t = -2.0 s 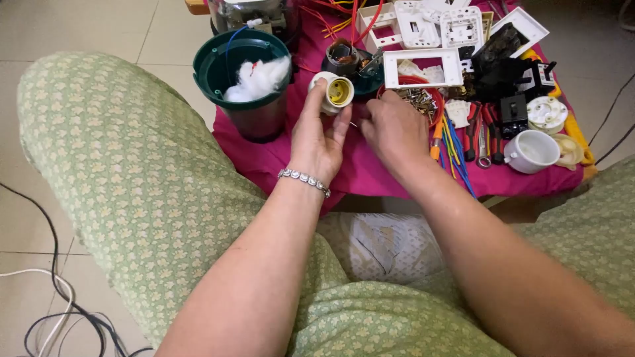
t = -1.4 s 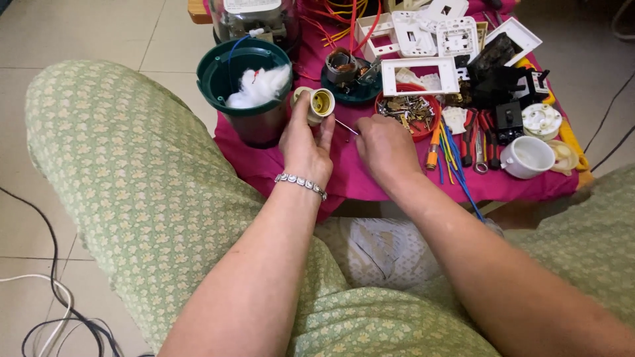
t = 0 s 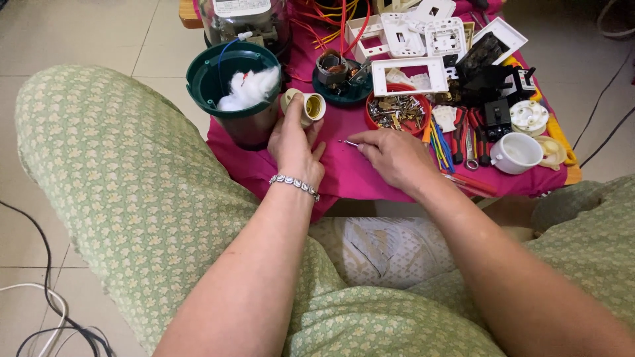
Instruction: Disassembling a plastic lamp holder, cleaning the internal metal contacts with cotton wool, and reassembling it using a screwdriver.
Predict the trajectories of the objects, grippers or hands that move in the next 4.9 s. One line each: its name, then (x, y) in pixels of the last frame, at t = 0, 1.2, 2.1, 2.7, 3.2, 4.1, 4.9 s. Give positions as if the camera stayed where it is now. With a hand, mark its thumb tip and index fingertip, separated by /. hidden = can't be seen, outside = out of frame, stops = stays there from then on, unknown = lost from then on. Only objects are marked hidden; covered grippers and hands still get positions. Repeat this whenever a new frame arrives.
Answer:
white plastic lamp holder: (304, 106) (314, 106) (315, 104) (316, 106) (318, 108) (316, 102) (319, 101)
red-handled screwdriver: (412, 167) (411, 165) (411, 162) (411, 162) (410, 165) (359, 134) (356, 138)
left hand: (301, 92)/(292, 107) (311, 93)/(303, 105) (313, 94)/(306, 105) (314, 95)/(307, 106) (316, 95)/(308, 105) (311, 89)/(307, 104) (314, 90)/(310, 103)
right hand: (366, 148)/(351, 143) (361, 146)/(353, 142) (360, 149)/(351, 144) (360, 149)/(349, 143) (357, 150)/(342, 141) (361, 141)/(349, 123) (361, 146)/(350, 130)

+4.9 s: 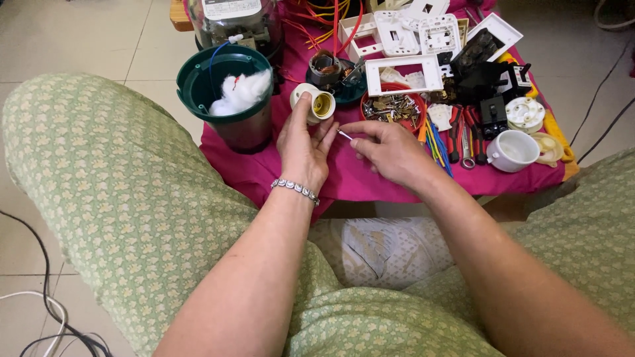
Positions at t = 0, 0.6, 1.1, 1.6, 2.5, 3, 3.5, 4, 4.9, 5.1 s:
red-handled screwdriver: (351, 139) (366, 129) (358, 139) (358, 140) (394, 171) (402, 158) (389, 160) (373, 152) (368, 148) (368, 147)
left hand: (308, 91)/(305, 105) (304, 95)/(305, 106) (298, 96)/(298, 105) (298, 96)/(297, 109) (293, 94)/(299, 108) (291, 94)/(297, 109) (295, 95)/(301, 108) stops
right hand: (356, 147)/(345, 131) (380, 140)/(363, 127) (363, 151)/(358, 139) (369, 152)/(366, 141) (394, 182)/(395, 176) (407, 170)/(406, 168) (397, 174)/(393, 173) (382, 162)/(379, 162) (380, 157)/(375, 160) (380, 156)/(375, 161)

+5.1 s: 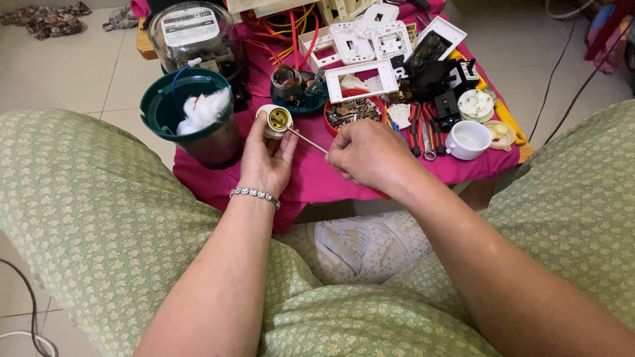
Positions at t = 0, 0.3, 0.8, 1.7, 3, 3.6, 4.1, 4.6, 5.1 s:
red-handled screwdriver: (326, 153) (326, 152) (327, 150) (340, 156) (336, 150) stops
left hand: (261, 111)/(269, 123) (263, 110)/(270, 123) (268, 108)/(269, 121) (273, 108)/(268, 116) (262, 108)/(270, 120) (265, 110)/(270, 119) (268, 111)/(271, 118) (274, 109)/(273, 117) (274, 108)/(273, 117)
right hand: (337, 160)/(335, 165) (338, 160)/(335, 163) (339, 158)/(337, 166) (338, 163)/(337, 158) (345, 158)/(340, 164) (345, 159)/(338, 164) (342, 159)/(336, 166) (341, 157)/(336, 162) (347, 151)/(340, 156)

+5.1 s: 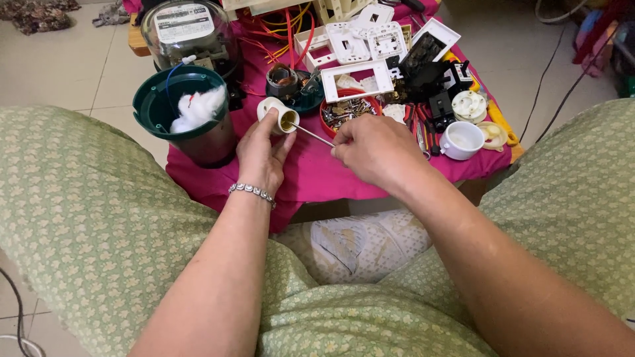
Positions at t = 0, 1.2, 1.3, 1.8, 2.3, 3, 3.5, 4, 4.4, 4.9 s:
white plastic lamp holder: (279, 116) (282, 113) (282, 112) (283, 112) (285, 112) (292, 113) (294, 114) (296, 114) stops
red-handled screwdriver: (333, 147) (341, 158) (340, 157) (341, 160) (343, 160) (350, 179) (351, 177) (352, 181) stops
left hand: (272, 106)/(270, 114) (280, 107)/(275, 111) (280, 106)/(276, 110) (282, 107)/(277, 109) (284, 107)/(279, 109) (291, 108)/(287, 110) (293, 110)/(287, 111) (296, 110)/(290, 111) stops
right hand: (346, 150)/(338, 155) (344, 163)/(338, 161) (343, 159)/(338, 162) (340, 159)/(337, 160) (340, 158)/(337, 157) (330, 158)/(328, 163) (331, 156)/(331, 161) (328, 154)/(326, 164) (329, 153)/(323, 162) (334, 151)/(328, 157)

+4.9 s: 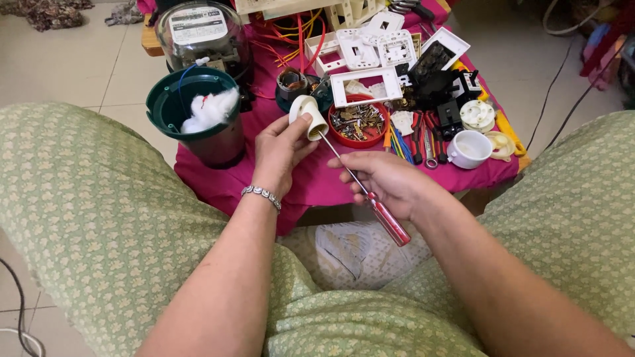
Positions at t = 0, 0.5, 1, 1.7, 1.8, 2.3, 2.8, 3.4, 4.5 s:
white plastic lamp holder: (309, 117) (310, 120) (311, 119) (312, 121) (311, 121) (313, 119) (287, 124) (282, 121) (277, 121)
red-handled screwdriver: (361, 186) (363, 190) (366, 189) (367, 188) (369, 186) (366, 192) (367, 174) (350, 169) (372, 163)
left hand: (309, 116)/(302, 115) (312, 118)/(305, 117) (314, 119)/(306, 118) (315, 120)/(308, 117) (314, 120)/(306, 118) (315, 118)/(308, 116) (273, 112)/(280, 121) (264, 110)/(275, 120) (262, 114)/(270, 123)
right hand: (342, 157)/(335, 162) (336, 156)/(334, 162) (346, 157)/(337, 163) (341, 163)/(342, 160) (345, 163)/(343, 161) (342, 157)/(339, 161) (352, 166)/(350, 154) (353, 165)/(347, 155) (372, 177)/(364, 157)

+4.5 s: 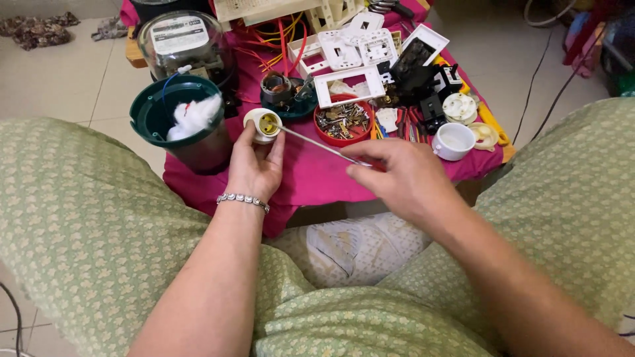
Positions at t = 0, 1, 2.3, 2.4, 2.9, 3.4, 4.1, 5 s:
white plastic lamp holder: (263, 125) (269, 126) (269, 123) (268, 122) (271, 120) (275, 119) (281, 121) (269, 129)
red-handled screwdriver: (353, 162) (340, 163) (339, 168) (340, 167) (344, 174) (343, 174) (352, 182) (343, 175)
left hand: (247, 119)/(256, 127) (253, 121)/(262, 127) (253, 118)/(262, 125) (254, 114)/(259, 121) (258, 110)/(257, 118) (264, 109)/(263, 116) (274, 111)/(271, 117) (247, 116)/(264, 129)
right hand: (354, 176)/(346, 156) (336, 171)/(327, 160) (330, 174)/(319, 163) (336, 174)/(323, 164) (340, 159)/(332, 158) (347, 176)/(337, 162) (353, 173)/(340, 165) (345, 190)/(336, 171)

